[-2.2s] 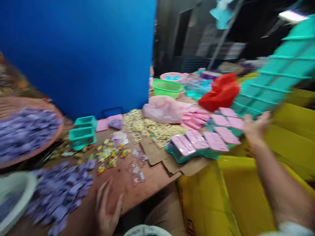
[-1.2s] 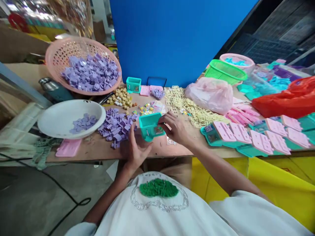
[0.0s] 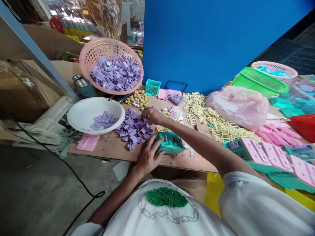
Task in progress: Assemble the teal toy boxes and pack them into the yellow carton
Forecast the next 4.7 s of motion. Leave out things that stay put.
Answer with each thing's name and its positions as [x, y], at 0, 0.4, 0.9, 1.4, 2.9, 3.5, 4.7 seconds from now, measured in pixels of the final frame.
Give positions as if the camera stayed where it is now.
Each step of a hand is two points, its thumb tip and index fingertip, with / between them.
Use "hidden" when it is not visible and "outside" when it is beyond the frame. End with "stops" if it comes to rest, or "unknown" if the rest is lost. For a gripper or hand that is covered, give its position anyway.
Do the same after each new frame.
purple plastic panel: hidden [143, 121] [154, 137] [167, 147] [175, 133] [167, 138] hidden
left hand: [162, 150]/[164, 137] [157, 150]/[159, 142] [158, 140]/[155, 131] [165, 152]/[161, 139] [173, 148]/[164, 127] [170, 151]/[164, 137] [165, 154]/[160, 138]
right hand: [144, 117]/[141, 119] [140, 120]/[139, 121] [171, 145]/[163, 137] [169, 151]/[164, 141] [178, 136]/[172, 127] [168, 140]/[163, 138] [169, 140]/[164, 145]

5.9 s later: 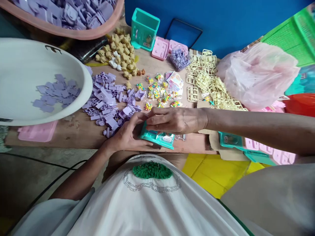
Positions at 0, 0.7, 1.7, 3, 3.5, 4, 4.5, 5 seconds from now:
teal toy box: [157, 134] [158, 136] [162, 133] [162, 133] [168, 127] stops
purple plastic panel: hidden hidden [159, 127] [157, 128] [161, 121] [161, 122] stops
left hand: [153, 145]/[149, 117] [152, 144]/[147, 118] [156, 144]/[149, 117] [155, 134]/[151, 117] [156, 133]/[154, 114] [157, 134]/[154, 115] stops
right hand: [156, 133]/[147, 134] [158, 137]/[143, 133] [161, 135]/[154, 120] [175, 129]/[189, 105] [181, 57]/[184, 52] [179, 51]/[179, 51] [177, 51]/[183, 49] [184, 47]/[178, 48]

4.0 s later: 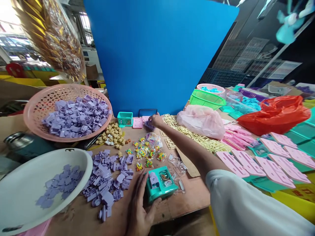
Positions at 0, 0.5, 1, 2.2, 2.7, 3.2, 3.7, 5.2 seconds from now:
teal toy box: [161, 183] [162, 183] [161, 184] [159, 202] [158, 187] [160, 188] [160, 189] [155, 187]
purple plastic panel: [154, 179] [154, 179] [154, 180] hidden [156, 188] [154, 188] [153, 186] [152, 210]
small purple knob: hidden hidden [151, 122] [154, 190] [159, 182] [159, 181] [158, 180] hidden
left hand: [154, 195]/[145, 174] [154, 196]/[146, 175] [156, 197]/[147, 175] [154, 193]/[153, 185] [166, 195]/[152, 175] [168, 195]/[152, 175] [168, 196]/[153, 175] [150, 200]/[144, 175]
right hand: [149, 123]/[150, 122] [148, 122]/[152, 120] [151, 120]/[149, 120] [157, 194]/[152, 195] [154, 186]/[162, 183] [160, 180]/[164, 184] [160, 180]/[164, 189] [161, 152]/[160, 152]

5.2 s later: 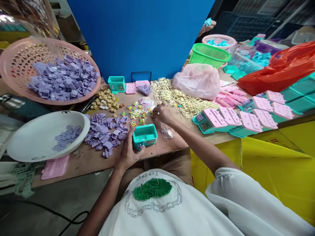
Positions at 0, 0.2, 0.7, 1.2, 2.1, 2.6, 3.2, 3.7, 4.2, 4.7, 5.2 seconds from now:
small multicoloured toy: [152, 113] [153, 112] [144, 137] [144, 137] hidden hidden hidden hidden hidden hidden hidden
small sticker sheet: hidden hidden [146, 100] [148, 97] [145, 132] [145, 136] stops
cream plastic parts frame: hidden hidden hidden hidden hidden hidden [160, 106] [140, 114] [135, 116] [133, 118] [138, 118]
left hand: [142, 145]/[135, 128] [142, 145]/[135, 128] [142, 146]/[136, 130] [142, 147]/[136, 130] [143, 146]/[136, 129] [142, 146]/[135, 130] [146, 123]/[140, 113] [135, 117]/[135, 108] [133, 121]/[130, 109] [128, 120]/[126, 109] [134, 119]/[132, 110]
right hand: [153, 113]/[153, 113] [152, 113]/[151, 113] [147, 100]/[147, 100] [148, 96]/[147, 96] [144, 129]/[145, 134] [159, 100]/[164, 100] [159, 104]/[162, 104] [160, 94]/[162, 94] [167, 97]/[167, 94] [175, 85]/[175, 90] [180, 93]/[177, 94]

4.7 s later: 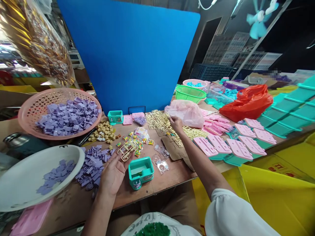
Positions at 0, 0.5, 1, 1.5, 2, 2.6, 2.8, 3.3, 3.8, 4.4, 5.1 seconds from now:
cream plastic parts frame: [127, 150] [132, 150] [128, 151] [132, 152] [133, 150] [132, 149] [135, 148] [124, 151] [125, 152] [128, 153] [121, 155]
cream plastic parts frame: hidden hidden [159, 135] [165, 128] [141, 147] [135, 147] [137, 146] [126, 149] [126, 151] [129, 151] [122, 153]
left hand: [122, 152]/[122, 142] [128, 152]/[127, 142] [122, 155]/[122, 145] [126, 154]/[127, 145] [128, 151]/[128, 144] [129, 150]/[128, 142] [131, 149]/[129, 141] [122, 150]/[121, 145] [122, 152]/[120, 145] [124, 152]/[122, 146] [117, 153]/[115, 147]
right hand: [166, 117]/[166, 121] [171, 124]/[168, 125] [160, 133]/[159, 133] [154, 128]/[158, 130] [148, 148]/[151, 147] [141, 151]/[144, 151] [140, 151]/[144, 151] [165, 139]/[164, 140] [169, 127]/[167, 131] [169, 131]/[172, 134] [154, 124]/[157, 122]

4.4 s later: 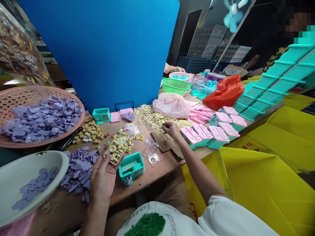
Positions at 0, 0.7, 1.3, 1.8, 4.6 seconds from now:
cream plastic parts frame: [116, 151] [109, 153] [114, 151] [128, 158] [130, 164]
cream plastic parts frame: [118, 149] [110, 151] [115, 149] [129, 156] [130, 163]
cream plastic parts frame: hidden [145, 118] [154, 111] [134, 149] [130, 161]
left hand: [112, 151]/[109, 144] [104, 153]/[102, 147] [108, 152]/[106, 146] [118, 150]/[124, 148] [129, 177]/[113, 161]
right hand: [158, 124]/[161, 127] [143, 119]/[146, 117] [149, 108]/[153, 113] [142, 145]/[140, 144] [191, 101]/[192, 103]

